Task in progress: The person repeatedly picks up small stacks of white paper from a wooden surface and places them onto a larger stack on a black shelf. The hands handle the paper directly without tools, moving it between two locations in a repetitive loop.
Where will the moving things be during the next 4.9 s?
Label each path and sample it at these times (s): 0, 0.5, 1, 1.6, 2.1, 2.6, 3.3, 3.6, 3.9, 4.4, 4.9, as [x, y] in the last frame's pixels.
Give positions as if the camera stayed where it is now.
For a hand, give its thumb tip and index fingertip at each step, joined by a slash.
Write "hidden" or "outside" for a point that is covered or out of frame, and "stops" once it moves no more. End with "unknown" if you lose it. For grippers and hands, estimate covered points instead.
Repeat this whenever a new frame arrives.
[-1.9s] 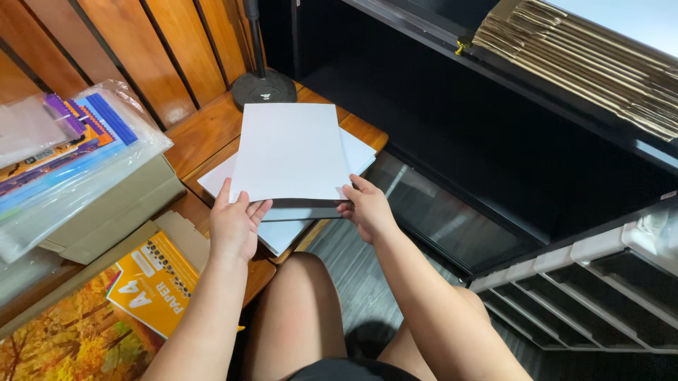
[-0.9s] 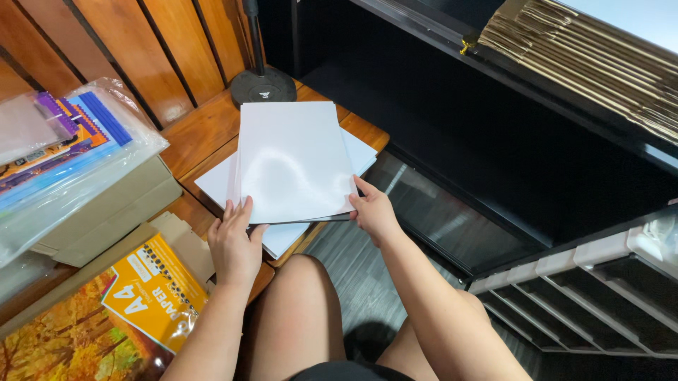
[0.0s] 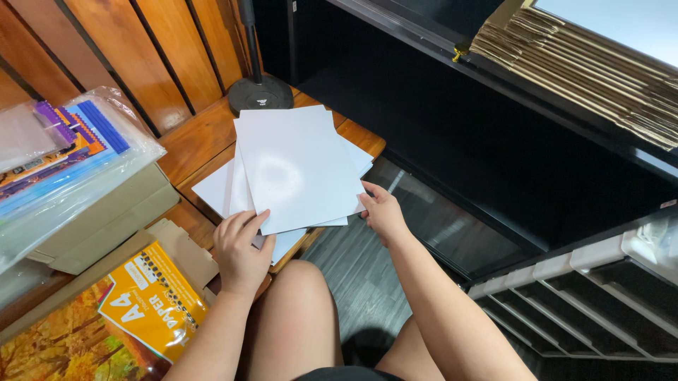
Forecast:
thin batch of glossy white paper: [298, 169] [298, 170] [298, 169] [299, 166] [309, 156] [380, 99] outside outside outside outside [614, 2]
left hand: [269, 232]/[266, 213] [288, 235]/[270, 213] [289, 234]/[272, 214] [285, 227]/[271, 209] [277, 228]/[268, 212] [331, 190]/[312, 168] [576, 35]/[566, 6] [602, 7]/outside [596, 1]/outside [586, 11]/outside [581, 17]/[565, 1]
right hand: [363, 193]/[361, 183] [361, 194]/[360, 189] [359, 195]/[356, 186] [358, 192]/[358, 181] [377, 197]/[377, 181] [492, 178]/[489, 151] outside outside outside outside outside

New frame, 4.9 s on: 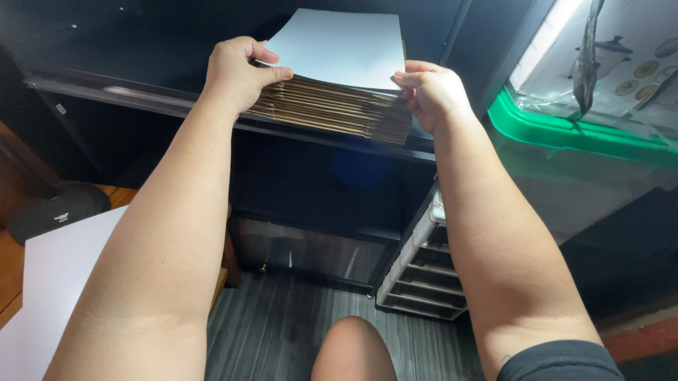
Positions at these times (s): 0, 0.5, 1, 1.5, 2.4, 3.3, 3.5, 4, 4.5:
thin batch of glossy white paper: [339, 49] [340, 50] [342, 51] [341, 51] [352, 64] stops
thin batch of glossy white paper: [59, 270] [59, 270] [59, 270] [59, 270] [59, 270] [43, 312] stops
left hand: [293, 73]/[276, 64] [294, 77]/[277, 69] [292, 76]/[276, 72] [292, 76]/[277, 73] [111, 312]/[93, 307] [108, 371]/[17, 364] stops
right hand: [394, 76]/[399, 65] [393, 79]/[399, 70] [394, 81]/[399, 74] [393, 79]/[406, 69] [256, 227]/[248, 220] [160, 342]/[158, 299] [157, 341]/[159, 299] [156, 336]/[159, 300] [158, 333]/[159, 300]

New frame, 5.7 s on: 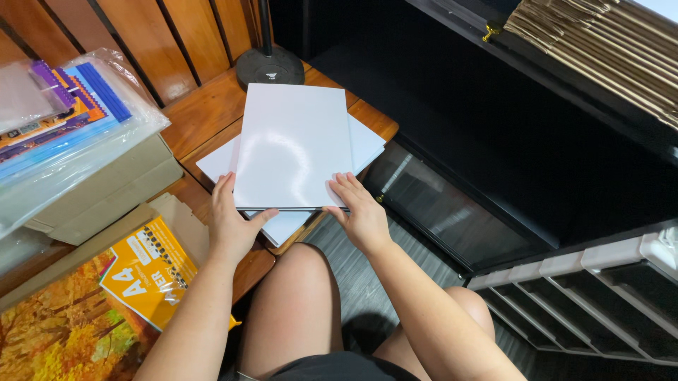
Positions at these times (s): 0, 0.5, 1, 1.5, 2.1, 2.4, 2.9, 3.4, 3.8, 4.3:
left hand: [278, 211]/[231, 178] [278, 211]/[233, 178] [277, 210]/[232, 178] [277, 212]/[232, 179] [272, 211]/[235, 181] [267, 211]/[241, 184] [262, 211]/[243, 185] [273, 210]/[242, 180] stops
right hand: [324, 208]/[330, 183] [323, 208]/[330, 184] [323, 209]/[333, 183] [327, 209]/[357, 175] [330, 208]/[356, 181] [338, 207]/[365, 179] [352, 188]/[365, 176] [350, 193]/[363, 176] stops

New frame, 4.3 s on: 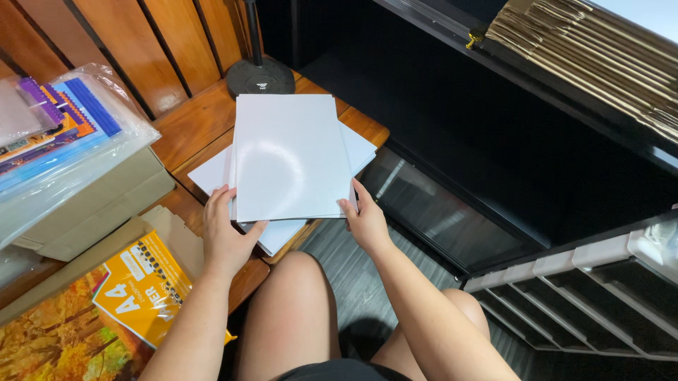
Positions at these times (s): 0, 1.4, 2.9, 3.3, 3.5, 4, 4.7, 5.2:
thin batch of glossy white paper: [290, 156] [291, 152] outside outside outside outside outside outside
left hand: [266, 219]/[234, 191] [254, 206]/[232, 187] [453, 107]/[421, 2] [619, 12]/outside [651, 1]/outside outside [626, 3]/outside [624, 7]/outside
right hand: [343, 201]/[354, 183] [348, 188]/[350, 177] [675, 116]/outside outside outside outside outside outside

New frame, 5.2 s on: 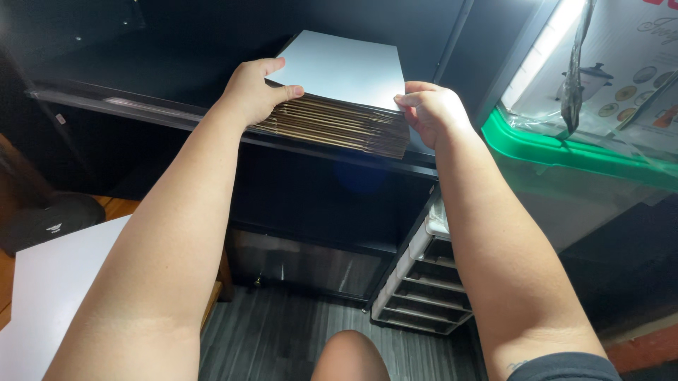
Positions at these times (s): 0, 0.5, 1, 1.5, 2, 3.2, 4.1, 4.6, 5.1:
stack of glossy white paper: [55, 277] [55, 277] [55, 277] [55, 277] [55, 277] [54, 318] stops
left hand: [303, 90]/[281, 59] [301, 92]/[280, 60] [303, 92]/[272, 70] [291, 96]/[269, 69] [152, 302]/[124, 279] outside outside stops
right hand: [397, 98]/[402, 86] [393, 101]/[400, 92] [386, 115]/[400, 100] [391, 118]/[405, 93] [288, 219]/[286, 211] [161, 356]/[162, 314] [161, 351]/[165, 313] stops

